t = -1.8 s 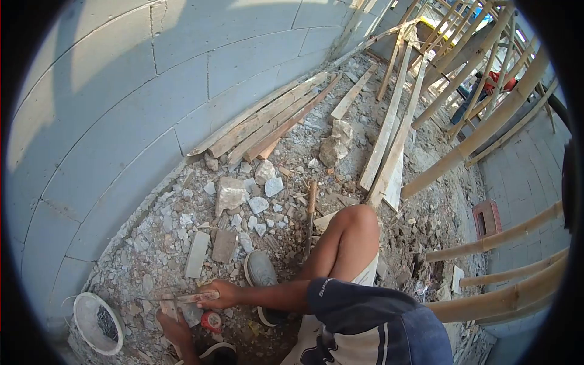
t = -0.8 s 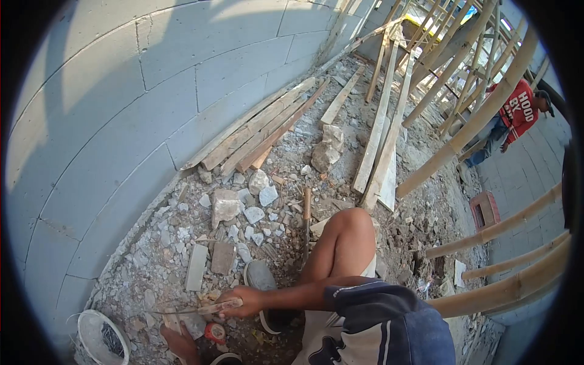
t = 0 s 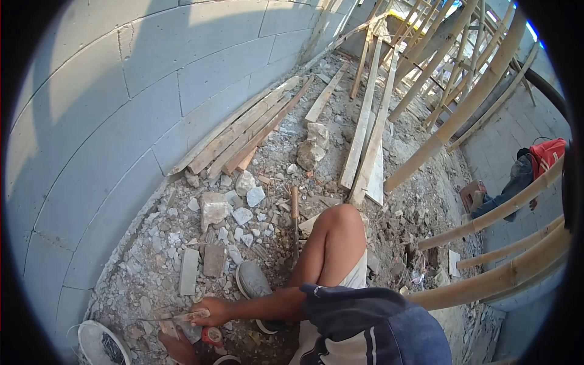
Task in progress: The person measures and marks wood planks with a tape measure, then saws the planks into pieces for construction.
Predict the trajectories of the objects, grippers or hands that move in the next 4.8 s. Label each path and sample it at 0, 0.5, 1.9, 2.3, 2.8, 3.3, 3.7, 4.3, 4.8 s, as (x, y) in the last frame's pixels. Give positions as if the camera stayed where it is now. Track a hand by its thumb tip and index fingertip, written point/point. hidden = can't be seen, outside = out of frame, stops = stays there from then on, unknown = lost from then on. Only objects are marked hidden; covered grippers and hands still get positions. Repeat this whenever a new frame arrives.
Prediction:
hand saw with wooden handle: (177, 318) (183, 316) (205, 312) (192, 317) (213, 313) (217, 314) (218, 311) (186, 317) (183, 317)
long reddish wooden plank: (169, 329) (175, 348) outside stops
right hand: (201, 324)/(197, 317) (208, 321)/(205, 315) (225, 316)/(218, 307) (217, 319)/(212, 310) (229, 316)/(221, 307) (238, 316)/(228, 307) (240, 312)/(231, 304) (216, 319)/(209, 310) (209, 319)/(202, 311)

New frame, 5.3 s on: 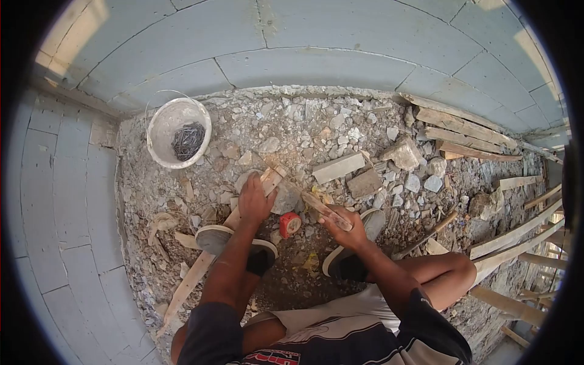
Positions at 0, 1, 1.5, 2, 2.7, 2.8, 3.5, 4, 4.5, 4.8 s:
hand saw with wooden handle: (306, 196) (352, 222) (331, 211) (356, 246) (336, 269) (333, 274) (316, 270) (314, 260) (335, 242) (328, 250)
long reddish wooden plank: (214, 245) (217, 247) (177, 346) stops
left hand: (274, 190)/(257, 174) (274, 190)/(258, 175) (243, 155)/(248, 144) (264, 200)/(249, 185) (242, 209)/(226, 193) (235, 211)/(216, 188) (186, 200)/(199, 193) (188, 196)/(207, 201) (217, 209)/(236, 212) (198, 212)/(222, 207)
right hand: (328, 227)/(331, 216) (366, 252)/(369, 240) (390, 251)/(380, 250) (421, 286)/(410, 266) (387, 323)/(400, 294) (386, 328)/(400, 296) (405, 310)/(391, 284) (403, 276)/(392, 263) (416, 244)/(408, 240) (415, 266)/(411, 256)

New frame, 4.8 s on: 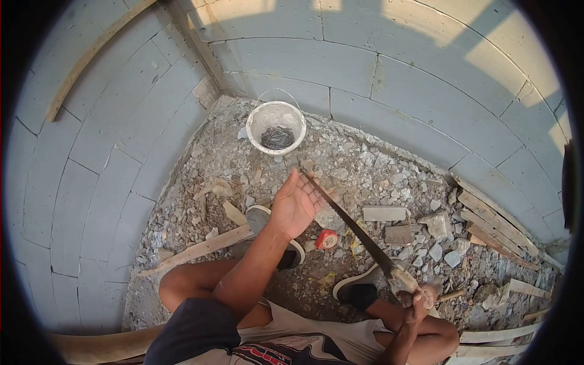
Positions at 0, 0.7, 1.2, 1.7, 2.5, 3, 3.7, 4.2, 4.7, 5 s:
hand saw with wooden handle: (365, 241) (350, 256) (359, 263) (418, 239) (411, 236) stops
long reddish wooden plank: (234, 236) (234, 236) (234, 236) (240, 234) (274, 217) (264, 199) (214, 99) (317, 214) (317, 216) (310, 215)
left hand: (294, 170)/(311, 176) (291, 183)/(296, 200) (279, 176)/(294, 183) (299, 213)/(290, 197) (313, 206)/(303, 188) unknown
right hand: (419, 296)/(417, 291) (408, 291)/(404, 289) (391, 308)/(395, 300) (417, 265)/(422, 264) (379, 251)/(388, 247) unknown

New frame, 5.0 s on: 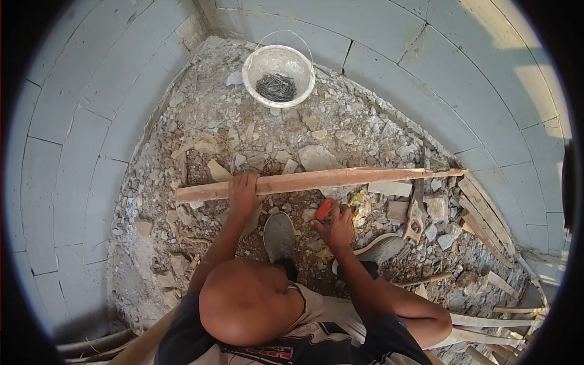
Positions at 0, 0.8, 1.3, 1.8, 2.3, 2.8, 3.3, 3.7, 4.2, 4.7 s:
long reddish wooden plank: (312, 181) (295, 187) stops
red tape measure: (326, 210) (313, 217) (291, 232) (200, 178) (45, 202) (58, 243) (77, 246) (48, 233) hidden hidden
left hand: (265, 197)/(257, 176) (301, 216)/(296, 191) (293, 255)/(297, 229) (209, 181)/(194, 177) (44, 196)/(46, 198) (62, 226)/(63, 231) (85, 233)/(87, 242) (50, 210)/(53, 222) unknown
right hand: (316, 224)/(335, 200) (317, 221)/(320, 216) (290, 238)/(289, 234) (340, 147)/(348, 149) outside (202, 130)/(212, 124) (257, 155)/(267, 154) (265, 167)/(275, 164) (267, 173)/(274, 170) (268, 173)/(275, 168)

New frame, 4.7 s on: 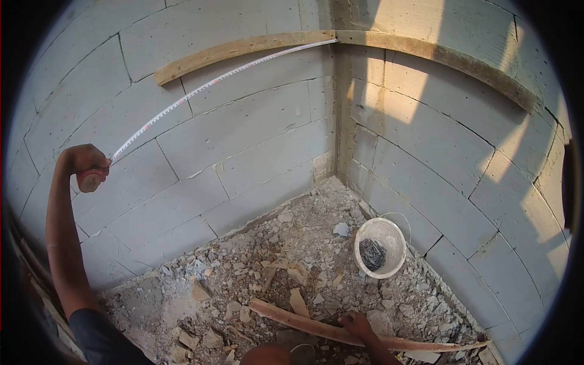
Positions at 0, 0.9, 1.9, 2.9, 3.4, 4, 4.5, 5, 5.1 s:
red tape measure: (90, 179) (87, 138) (94, 135) (249, 319) (228, 305) (231, 298) (236, 300) stops
left hand: (108, 162)/(103, 173) (101, 125)/(99, 131) (107, 122)/(102, 130) (259, 322)/(255, 323) (236, 307)/(234, 308) (240, 301)/(238, 300) (245, 301)/(242, 300) (246, 300)/(247, 299) (246, 299)/(248, 299)
right hand: (339, 320)/(345, 318) (349, 319)/(350, 319) (349, 318)/(353, 317) (457, 362)/(477, 353) (433, 350)/(434, 341) (404, 346)/(408, 341) (401, 346)/(402, 341) (406, 346)/(408, 341) (406, 346)/(408, 341)

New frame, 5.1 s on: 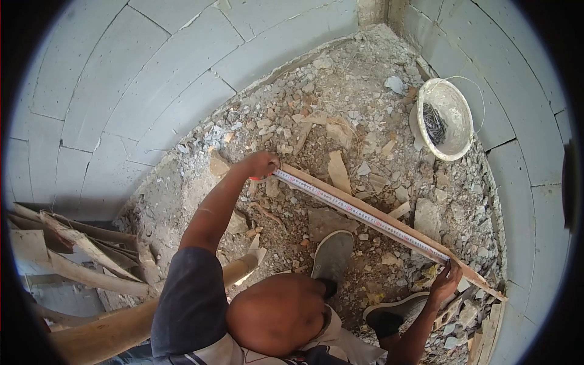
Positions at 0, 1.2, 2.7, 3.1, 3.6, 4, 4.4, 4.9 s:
red tape measure: (261, 173) (263, 170) (268, 168) (268, 168) (260, 169) (257, 169) (265, 171) (265, 213)
left hand: (274, 168)/(276, 167) (275, 169)/(278, 168) (274, 168)/(278, 166) (275, 168)/(278, 168) (274, 164)/(277, 165) (273, 165)/(274, 165) (272, 173)/(271, 171) (282, 216)/(285, 203)
right hand: (450, 264)/(453, 258) (448, 264)/(451, 258) (448, 264)/(451, 258) (449, 264)/(452, 258) (449, 266)/(450, 261) (446, 271)/(448, 262) (432, 287)/(432, 282) (428, 297)/(432, 292)

